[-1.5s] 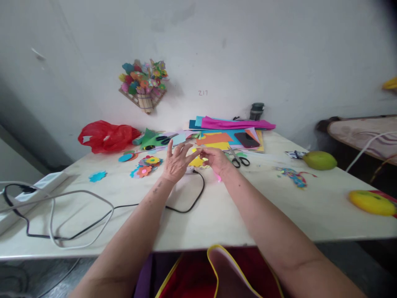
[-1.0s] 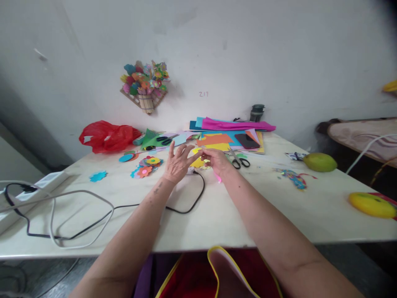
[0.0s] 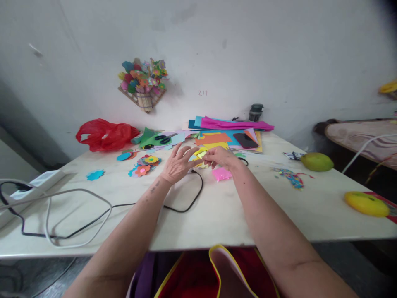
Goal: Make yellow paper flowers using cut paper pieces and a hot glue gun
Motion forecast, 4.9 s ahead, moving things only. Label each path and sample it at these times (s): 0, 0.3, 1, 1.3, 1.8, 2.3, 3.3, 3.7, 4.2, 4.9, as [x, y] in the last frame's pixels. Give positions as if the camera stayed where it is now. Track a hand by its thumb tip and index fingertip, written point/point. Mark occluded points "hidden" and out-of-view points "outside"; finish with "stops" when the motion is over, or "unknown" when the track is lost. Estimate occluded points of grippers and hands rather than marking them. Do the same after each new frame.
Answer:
yellow paper flower cutout: [196, 162] [196, 162] [196, 162] [196, 162] [196, 162] [196, 162] [196, 162] [196, 162] [194, 163] [198, 152]
left hand: [192, 162]/[204, 159] [192, 162]/[204, 159] [194, 164]/[205, 162] [187, 160]/[199, 156] [188, 161]/[201, 156] [185, 159]/[195, 153] [186, 154]/[183, 159] [186, 153]/[180, 164] [187, 154]/[183, 166] [187, 154]/[187, 153]
right hand: [201, 157]/[205, 161] [202, 157]/[205, 160] [205, 161]/[208, 162] [204, 158]/[208, 159] [205, 149]/[206, 155] [204, 152]/[207, 156] [201, 160]/[204, 163] [195, 168]/[196, 162] [197, 163]/[198, 165] [205, 151]/[203, 153]

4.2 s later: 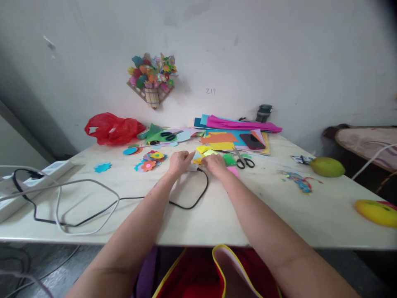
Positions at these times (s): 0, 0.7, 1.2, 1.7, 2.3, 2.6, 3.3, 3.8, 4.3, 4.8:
yellow paper flower cutout: [200, 161] [205, 150] [201, 153] [200, 152] [197, 149] stops
small bag of green beads: [230, 160] [230, 160] [230, 160] [230, 160] [230, 152] [223, 141] [199, 151] [198, 154] [202, 160] [197, 151]
left hand: [194, 152]/[189, 163] [194, 152]/[193, 150] [199, 156]/[194, 159] [199, 154]/[193, 154] [196, 153]/[192, 144] [195, 152]/[194, 150] [195, 152]/[196, 153] [193, 151]/[196, 154] [202, 158]/[198, 159] unknown
right hand: [202, 161]/[203, 163] [212, 150]/[209, 151] [202, 154]/[203, 158] [228, 154]/[231, 154] [231, 156]/[235, 148] [220, 147]/[227, 137] [197, 158]/[199, 144] [208, 144]/[205, 149] [202, 152]/[202, 152] [202, 150]/[202, 146]

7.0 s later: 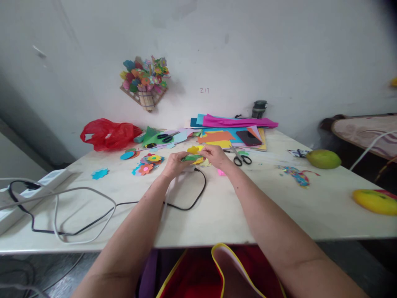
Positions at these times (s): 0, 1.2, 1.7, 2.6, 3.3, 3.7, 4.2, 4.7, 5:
right hand: [199, 152]/[203, 157] [204, 155]/[197, 154] [201, 156]/[194, 154] [199, 152]/[198, 158] [198, 158]/[198, 158] [199, 156]/[197, 155] [205, 155]/[205, 152] [210, 147]/[211, 144] [209, 142]/[210, 147]

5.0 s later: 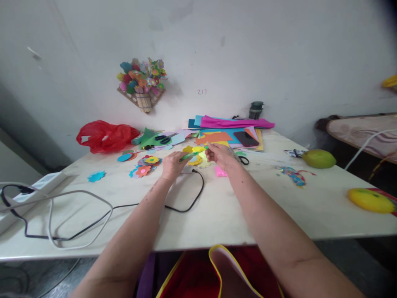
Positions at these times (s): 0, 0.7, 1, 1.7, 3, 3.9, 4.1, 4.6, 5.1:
small bag of green beads: [188, 156] [194, 153] [198, 153] [216, 157] hidden [215, 162] stops
left hand: [191, 157]/[188, 155] [194, 156]/[192, 155] [197, 157]/[192, 159] [196, 151]/[196, 149] [196, 150]/[198, 157] stops
right hand: [206, 143]/[208, 148] [207, 141]/[208, 146] [206, 142]/[206, 147] [214, 149]/[217, 152] [197, 153]/[195, 154] [199, 149]/[198, 150] [197, 152]/[196, 154] [197, 153]/[195, 153] [197, 153]/[198, 156]

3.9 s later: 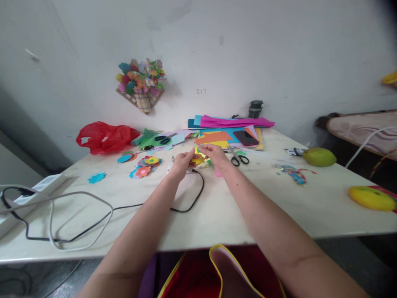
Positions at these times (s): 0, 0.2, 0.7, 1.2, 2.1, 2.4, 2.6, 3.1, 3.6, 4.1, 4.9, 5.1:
left hand: [196, 149]/[199, 157] [195, 149]/[198, 156] [196, 150]/[199, 156] [196, 151]/[197, 156] [196, 151]/[195, 157] [197, 150]/[194, 157] [196, 149]/[196, 157] [197, 150]/[194, 157] [198, 154]/[196, 159] [200, 151]/[201, 157] [207, 158]/[205, 156] [207, 159]/[205, 156]
right hand: [199, 149]/[198, 150] [197, 152]/[196, 154] [197, 153]/[195, 153] [197, 153]/[198, 156] [197, 154]/[193, 153] [197, 154]/[194, 156] [198, 153]/[194, 154] [197, 153]/[194, 155] [209, 142]/[207, 143] [212, 144]/[214, 149] [226, 166]/[225, 164] [226, 165]/[225, 164]

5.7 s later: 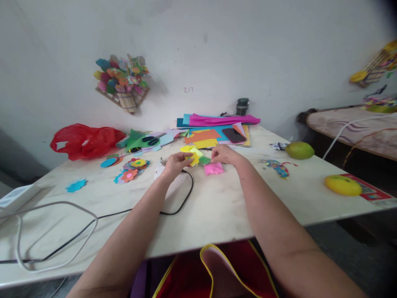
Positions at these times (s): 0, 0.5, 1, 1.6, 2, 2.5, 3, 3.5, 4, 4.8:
yellow paper flower cutout: [187, 149] [187, 149] [187, 149] [187, 149] [187, 149] [187, 149] [187, 149] [187, 149] [176, 154] [174, 152]
left hand: [195, 159]/[194, 154] [194, 159]/[193, 156] [193, 158]/[192, 156] [189, 155]/[191, 156] [188, 155]/[187, 150] [187, 156]/[187, 150] [187, 156]/[186, 151] [180, 153]/[176, 145] [178, 151]/[174, 152] [175, 152]/[175, 150]
right hand: [212, 162]/[212, 161] [213, 162]/[212, 162] [213, 161]/[212, 162] [192, 153]/[188, 152] [187, 159]/[184, 158] [186, 158]/[184, 158] [204, 140]/[206, 149] [202, 140]/[202, 146] [197, 149]/[197, 149] [192, 154]/[195, 155]

